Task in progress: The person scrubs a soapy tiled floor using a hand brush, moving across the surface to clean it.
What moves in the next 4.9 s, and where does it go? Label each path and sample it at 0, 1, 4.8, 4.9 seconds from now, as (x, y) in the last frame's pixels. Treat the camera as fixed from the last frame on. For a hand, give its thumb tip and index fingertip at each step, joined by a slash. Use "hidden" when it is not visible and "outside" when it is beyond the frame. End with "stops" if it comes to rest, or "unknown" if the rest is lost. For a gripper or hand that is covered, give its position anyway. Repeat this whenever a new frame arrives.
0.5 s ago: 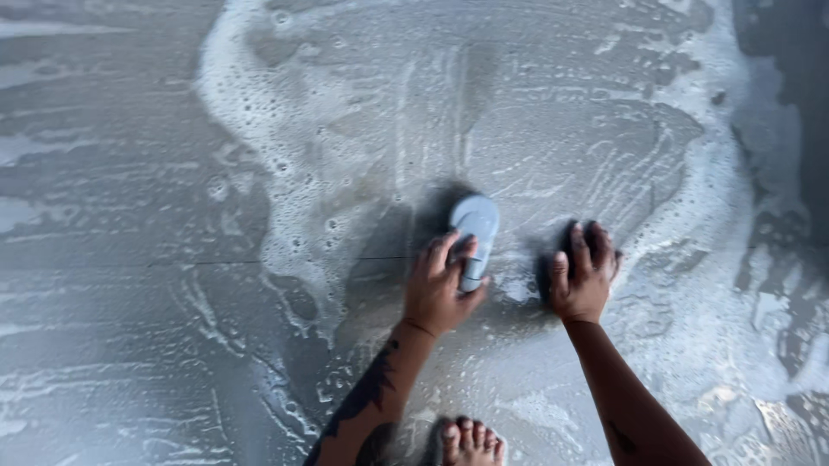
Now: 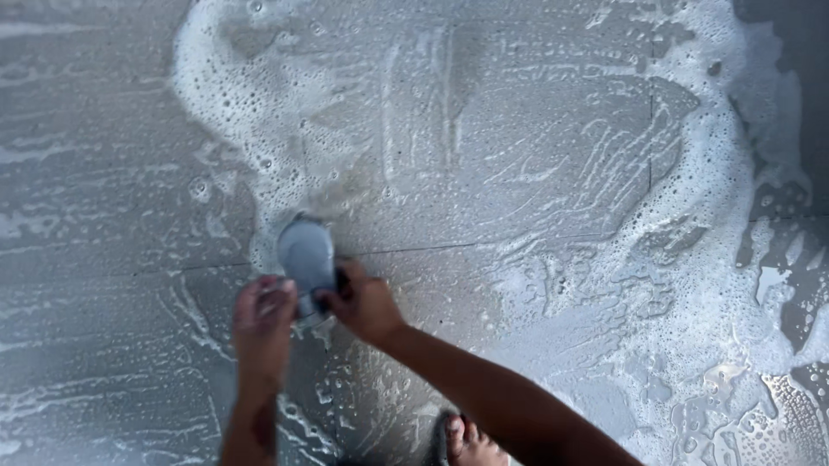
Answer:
grey hand scrub brush: (307, 261) (371, 302) (641, 350) (641, 350)
left hand: (296, 295)/(293, 290) (391, 335)/(376, 323) (311, 363)/(327, 317) (317, 363)/(326, 324)
right hand: (324, 298)/(340, 273) (397, 326)/(395, 295) unknown

